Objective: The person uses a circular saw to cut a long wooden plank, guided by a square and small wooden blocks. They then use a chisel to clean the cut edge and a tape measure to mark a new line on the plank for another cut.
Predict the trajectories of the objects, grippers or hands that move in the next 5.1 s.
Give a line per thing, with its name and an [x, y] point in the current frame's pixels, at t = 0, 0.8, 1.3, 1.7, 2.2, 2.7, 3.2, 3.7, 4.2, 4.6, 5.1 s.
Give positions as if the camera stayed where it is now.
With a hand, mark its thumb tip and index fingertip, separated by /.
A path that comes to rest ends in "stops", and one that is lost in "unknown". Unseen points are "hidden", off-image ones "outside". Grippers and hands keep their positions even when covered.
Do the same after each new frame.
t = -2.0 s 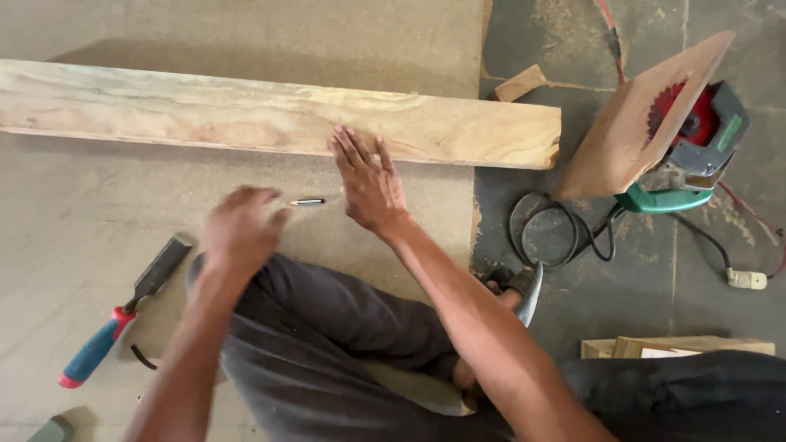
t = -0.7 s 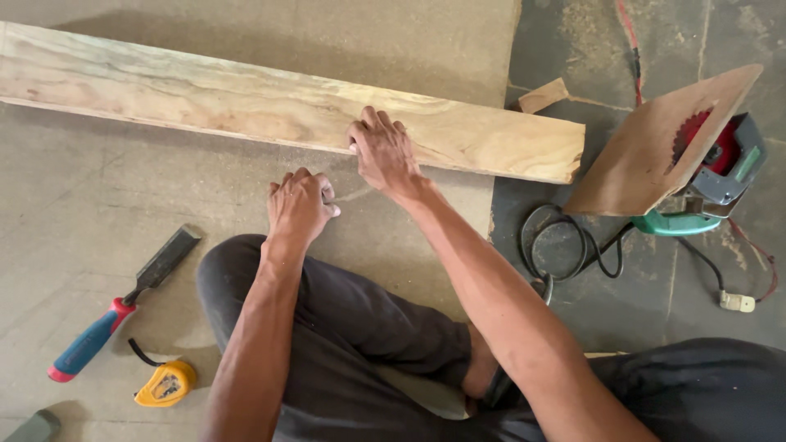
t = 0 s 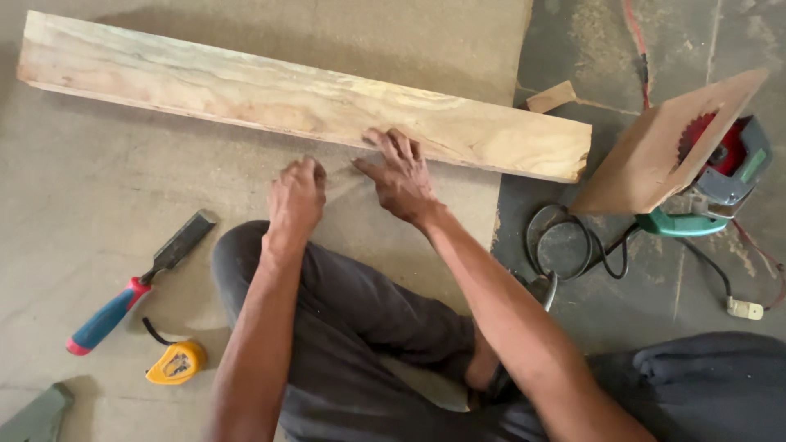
chisel with blue and red handle: [141, 284] [136, 264] [321, 198] [350, 99] [275, 172] [279, 151] [287, 136] [320, 95] [348, 84] [521, 77] [533, 80]
left hand: [322, 170]/[318, 170] [146, 260]/[137, 258] [327, 153]/[334, 147] [353, 151]/[359, 124] [332, 171]/[301, 186] [341, 157]/[330, 165] [338, 155]/[329, 166] [280, 143]/[270, 156] outside [327, 132]/[324, 117] [342, 138]/[344, 133]
right hand: [386, 179]/[355, 163] [355, 221]/[336, 201] [314, 199]/[302, 162] [336, 117]/[333, 63] [243, 188]/[243, 147] [240, 161]/[232, 120] [239, 140]/[244, 97] [251, 93]/[264, 50] [295, 92]/[309, 74] [490, 40]/[501, 59] [497, 44]/[515, 52]

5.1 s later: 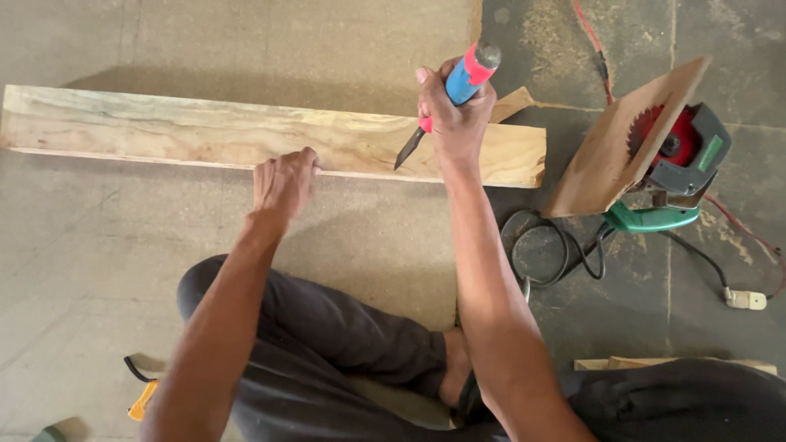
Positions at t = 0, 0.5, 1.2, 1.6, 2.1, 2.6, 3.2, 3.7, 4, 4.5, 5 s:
chisel with blue and red handle: [438, 110] [292, 205] [178, 369] outside stops
yellow tape measure: [144, 401] [144, 401] [144, 401] [155, 362] [363, 248] [446, 286] [534, 217] [424, 160] [425, 147] [435, 153] [439, 151]
left hand: [309, 170]/[310, 165] [278, 191]/[301, 193] [167, 380]/[121, 385] [200, 339]/[165, 331] [364, 245]/[359, 236] [428, 274]/[428, 262] [69, 118]/[48, 109] [228, 121]/[244, 129] [202, 127]/[219, 131] stops
right hand: [422, 74]/[441, 79] [265, 246]/[249, 224] [426, 171]/[394, 148] [535, 214]/[523, 169] [454, 275]/[445, 223] [437, 290]/[441, 266] [542, 206]/[547, 193] [437, 154]/[450, 160] [440, 145]/[452, 145] [446, 152]/[460, 154] [448, 153]/[463, 155]

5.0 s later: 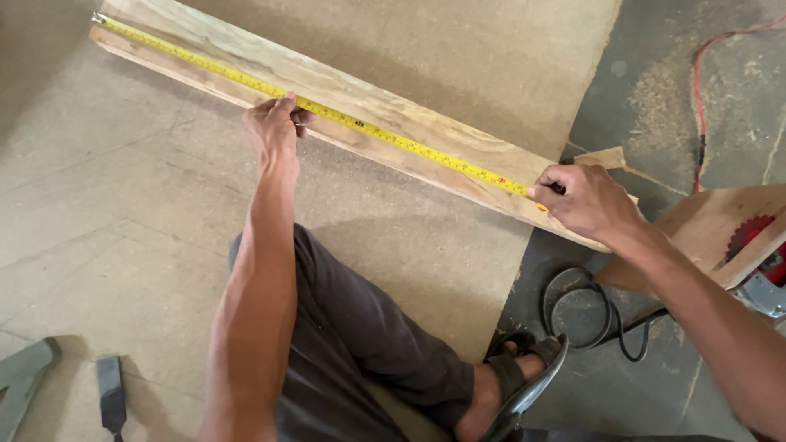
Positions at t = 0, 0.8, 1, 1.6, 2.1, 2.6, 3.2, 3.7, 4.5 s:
yellow tape measure: [550, 196] [565, 230] [560, 229] [557, 234] [550, 232] [547, 232] stops
black and silver pen: hidden [331, 149] [361, 153] [498, 192] [504, 198] [495, 196] stops
left hand: [291, 89]/[304, 97] [342, 158]/[345, 146] [375, 164]/[370, 155] [507, 198]/[512, 197] [511, 203]/[511, 206] [502, 199]/[500, 203] stops
right hand: [530, 191]/[541, 197] [549, 226]/[575, 236] [547, 225]/[574, 230] [552, 229]/[569, 231] [543, 230]/[567, 229] [541, 229]/[567, 231] [541, 228]/[564, 229] stops

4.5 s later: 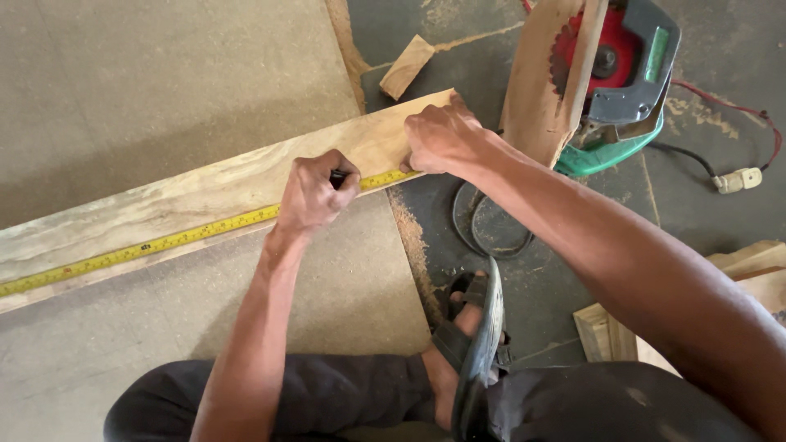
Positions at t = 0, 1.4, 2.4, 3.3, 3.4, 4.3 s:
yellow tape measure: [420, 165] [433, 225] [279, 341] stops
black and silver pen: [338, 177] [218, 233] outside hidden hidden hidden
grey-green triangular square: hidden outside outside outside outside [308, 167]
left hand: [347, 173]/[352, 177] [237, 254]/[236, 232] outside outside outside [278, 193]/[237, 167]
right hand: [410, 166]/[430, 147] [416, 218]/[423, 213] [413, 199]/[396, 147] [421, 206]/[401, 187] [417, 207]/[395, 186] [318, 261]/[298, 233]

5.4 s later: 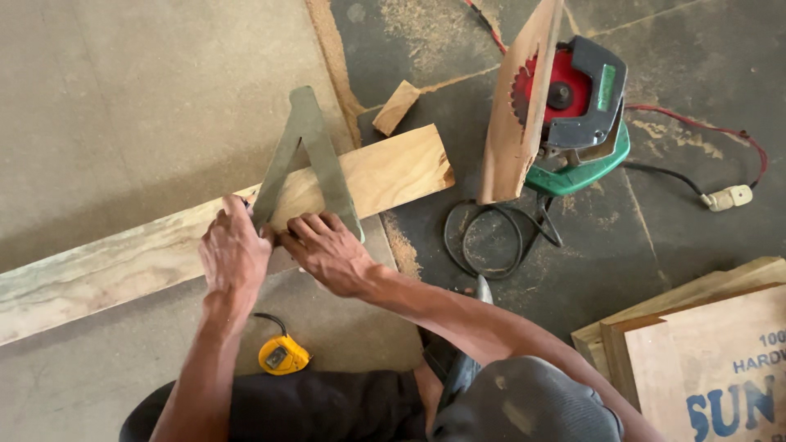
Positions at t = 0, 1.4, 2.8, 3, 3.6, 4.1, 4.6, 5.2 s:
long wooden plank: [166, 252] [166, 252] [166, 252] [166, 252] [166, 252] [166, 252] [188, 238] [142, 295]
black and silver pen: [244, 205] [342, 186] hidden [371, 206] hidden hidden hidden hidden
grey-green triangular square: [305, 178] [294, 175] [293, 184] [293, 185] [300, 187] [298, 188] [303, 191] [278, 210]
left hand: [265, 226]/[241, 209] [354, 190]/[354, 186] [355, 182]/[350, 194] [357, 212]/[359, 214] [365, 201]/[368, 195] [292, 196]/[296, 197] [314, 222]/[309, 206] [292, 264]/[278, 227]
right hand: [304, 255]/[283, 233] [305, 236]/[289, 212] [303, 235]/[282, 195] [303, 232]/[282, 192] [318, 246]/[290, 194] [341, 208]/[315, 130] [419, 184]/[377, 120] [411, 221]/[386, 182]

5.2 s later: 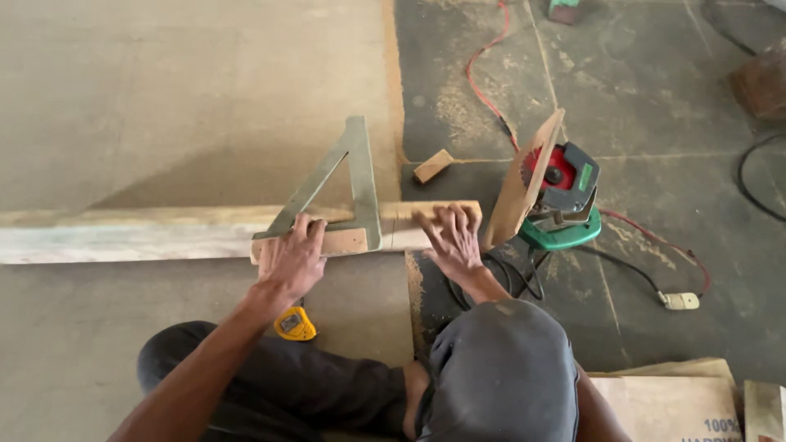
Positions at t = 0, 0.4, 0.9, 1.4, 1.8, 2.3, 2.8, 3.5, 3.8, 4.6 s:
long wooden plank: [209, 233] [221, 245] stops
black and silver pen: hidden hidden hidden hidden hidden hidden hidden [293, 224] [298, 196] hidden
grey-green triangular square: [334, 200] [351, 212] [351, 203] [351, 203] [349, 205] [350, 204] [351, 204] [352, 207] [348, 210] [339, 208]
left hand: [319, 256]/[319, 223] [334, 271]/[335, 230] [300, 241]/[285, 228] [299, 237]/[283, 232] [304, 234]/[285, 231] [288, 233]/[285, 223] [303, 234]/[286, 230] [296, 226]/[285, 227] [309, 199]/[316, 185] [395, 215]/[390, 212]
right hand: [422, 251]/[413, 210] [424, 260]/[417, 234] [325, 273]/[320, 232] [326, 266]/[319, 239] [326, 267]/[318, 235] [323, 272]/[318, 237] [323, 275]/[317, 236] [330, 265]/[303, 211] [331, 265]/[309, 218] [312, 257]/[296, 219]

